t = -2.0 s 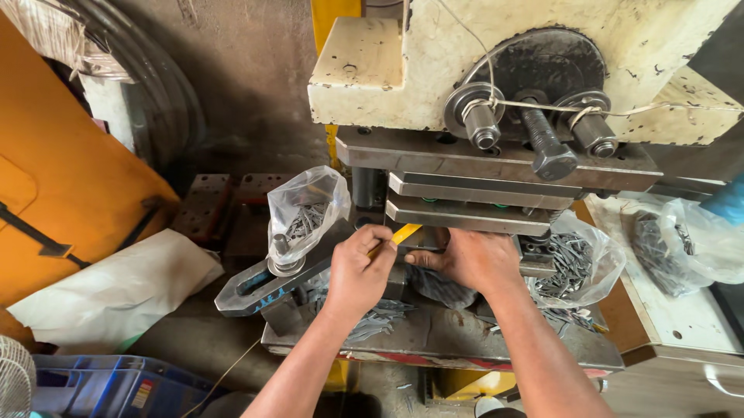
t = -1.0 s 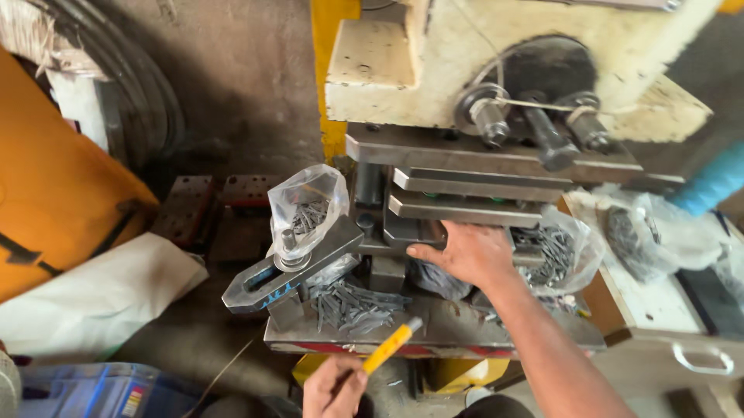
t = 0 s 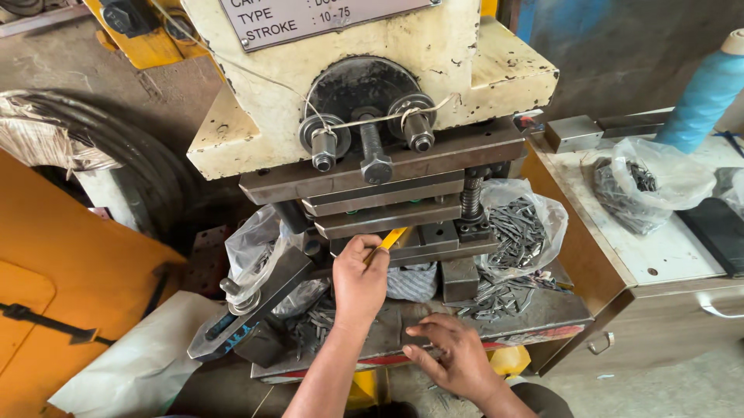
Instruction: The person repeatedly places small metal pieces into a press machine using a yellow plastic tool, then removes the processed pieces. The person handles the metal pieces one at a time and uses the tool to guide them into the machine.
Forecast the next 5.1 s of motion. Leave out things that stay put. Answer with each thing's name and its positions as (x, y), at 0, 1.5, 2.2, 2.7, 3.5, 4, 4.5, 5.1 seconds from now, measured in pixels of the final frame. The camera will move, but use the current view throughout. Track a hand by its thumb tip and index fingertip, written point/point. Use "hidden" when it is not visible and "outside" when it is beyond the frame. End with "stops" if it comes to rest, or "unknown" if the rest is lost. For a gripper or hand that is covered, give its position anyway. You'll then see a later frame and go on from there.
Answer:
yellow plastic tool: (389, 240) (381, 238) (395, 236) (411, 380) (430, 413) (430, 414) (430, 417) outside
left hand: (383, 249)/(382, 246) (369, 241)/(369, 236) (389, 243)/(388, 242) (388, 384)/(385, 385) (431, 417)/(432, 403) outside/(427, 407) outside/(428, 409) outside
right hand: (409, 350)/(414, 332) (417, 334)/(419, 317) (418, 335)/(422, 320) (427, 304)/(433, 269) (426, 258)/(430, 222) (456, 239)/(457, 229) (432, 259)/(458, 226) (433, 250)/(454, 200)

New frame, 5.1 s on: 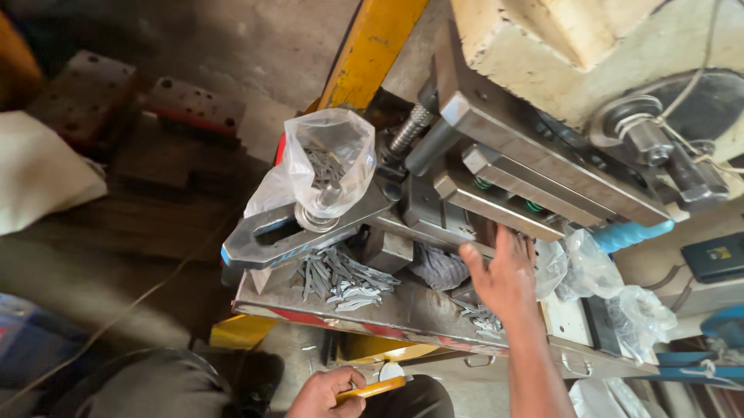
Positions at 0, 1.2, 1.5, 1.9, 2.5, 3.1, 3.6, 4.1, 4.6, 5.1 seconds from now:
yellow plastic tool: (374, 389) (370, 392) (362, 397) (346, 391) (342, 394) (342, 390) (355, 392) stops
left hand: (364, 401)/(366, 393) (355, 411)/(353, 399) (350, 415)/(349, 404) (334, 406)/(335, 399) (330, 409)/(331, 401) (332, 406)/(332, 396) (344, 407)/(342, 398) stops
right hand: (463, 248)/(501, 215) (488, 310)/(497, 294) (472, 335)/(479, 320) (447, 315)/(452, 306) (506, 354)/(512, 345) (445, 315)/(450, 304) (443, 326)/(446, 312) (416, 341)/(436, 317) (413, 341)/(428, 322) (414, 341)/(424, 332)

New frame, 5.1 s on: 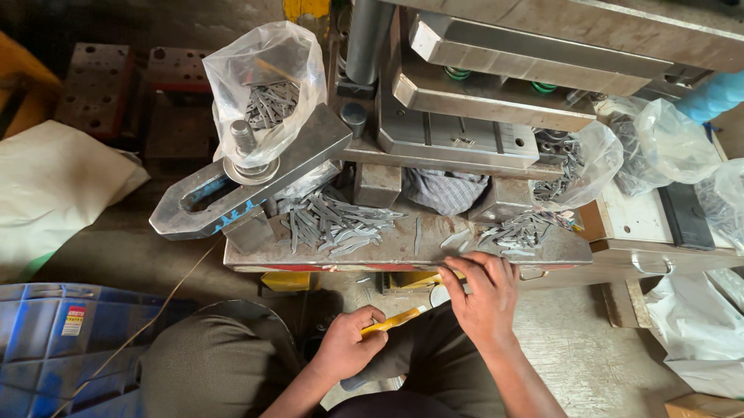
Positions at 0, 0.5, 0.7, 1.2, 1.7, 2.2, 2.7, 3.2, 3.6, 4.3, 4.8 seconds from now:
yellow plastic tool: (394, 320) (400, 320) (402, 318) (405, 317) (408, 319) stops
left hand: (386, 337)/(384, 326) (391, 332)/(390, 322) (395, 331)/(394, 321) (392, 335)/(392, 324) (396, 337)/(395, 325) (398, 337)/(396, 325) stops
right hand: (440, 270)/(449, 260) (507, 253)/(510, 241) (502, 220)/(519, 193) (454, 150)/(492, 102) (458, 165)/(491, 121) (475, 161)/(499, 124) (515, 149)/(521, 144) (476, 143)/(500, 102) (477, 117)/(498, 82) stops

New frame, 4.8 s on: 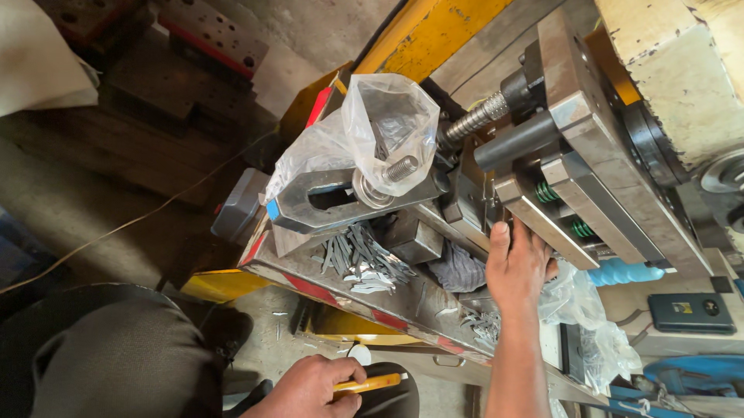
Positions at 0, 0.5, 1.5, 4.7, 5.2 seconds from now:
yellow plastic tool: (371, 383) (372, 385) (369, 387) (333, 345) (451, 239)
left hand: (355, 402)/(356, 384) (356, 405)/(357, 386) (356, 403)/(354, 384) (329, 349)/(328, 337) (428, 250)/(426, 242)
right hand: (499, 228)/(514, 208) (499, 226)/(515, 206) (486, 241)/(526, 225) (427, 326)/(427, 326) (429, 337)/(431, 330)

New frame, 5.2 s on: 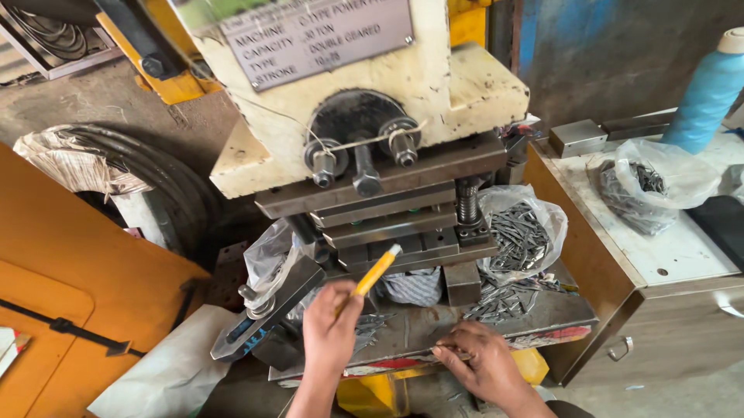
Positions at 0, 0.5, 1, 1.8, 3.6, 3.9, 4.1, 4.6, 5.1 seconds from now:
yellow plastic tool: (374, 273) (382, 249) (400, 253) (378, 316) hidden hidden hidden hidden (370, 245)
left hand: (359, 296)/(356, 291) (374, 260)/(373, 256) (389, 270)/(387, 266) (363, 343)/(363, 337) unknown
right hand: (438, 353)/(444, 345) (436, 355)/(443, 346) (438, 354)/(444, 346) (419, 265)/(423, 236) unknown

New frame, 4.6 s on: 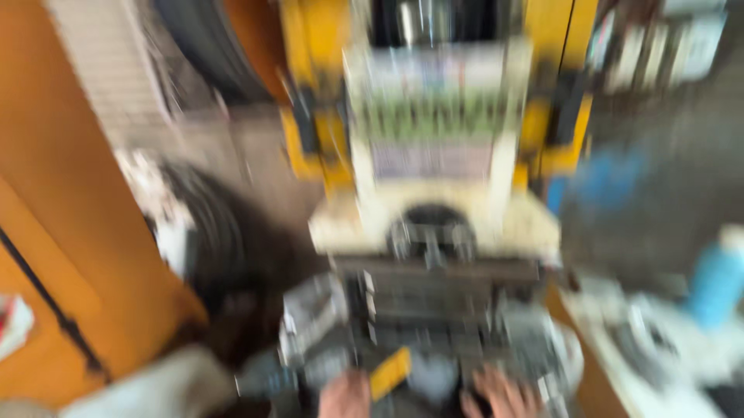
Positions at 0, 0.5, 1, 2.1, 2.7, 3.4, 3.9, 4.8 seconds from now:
yellow plastic tool: hidden (394, 330) (410, 331) (358, 383) (349, 387) (334, 399) (346, 395) (344, 391)
right hand: (462, 384)/(474, 363) (465, 406)/(478, 383) (465, 407)/(479, 384) (422, 356)/(444, 317) (446, 356)/(447, 338) (457, 358)/(454, 348) (451, 365)/(465, 333) (446, 346)/(460, 315)

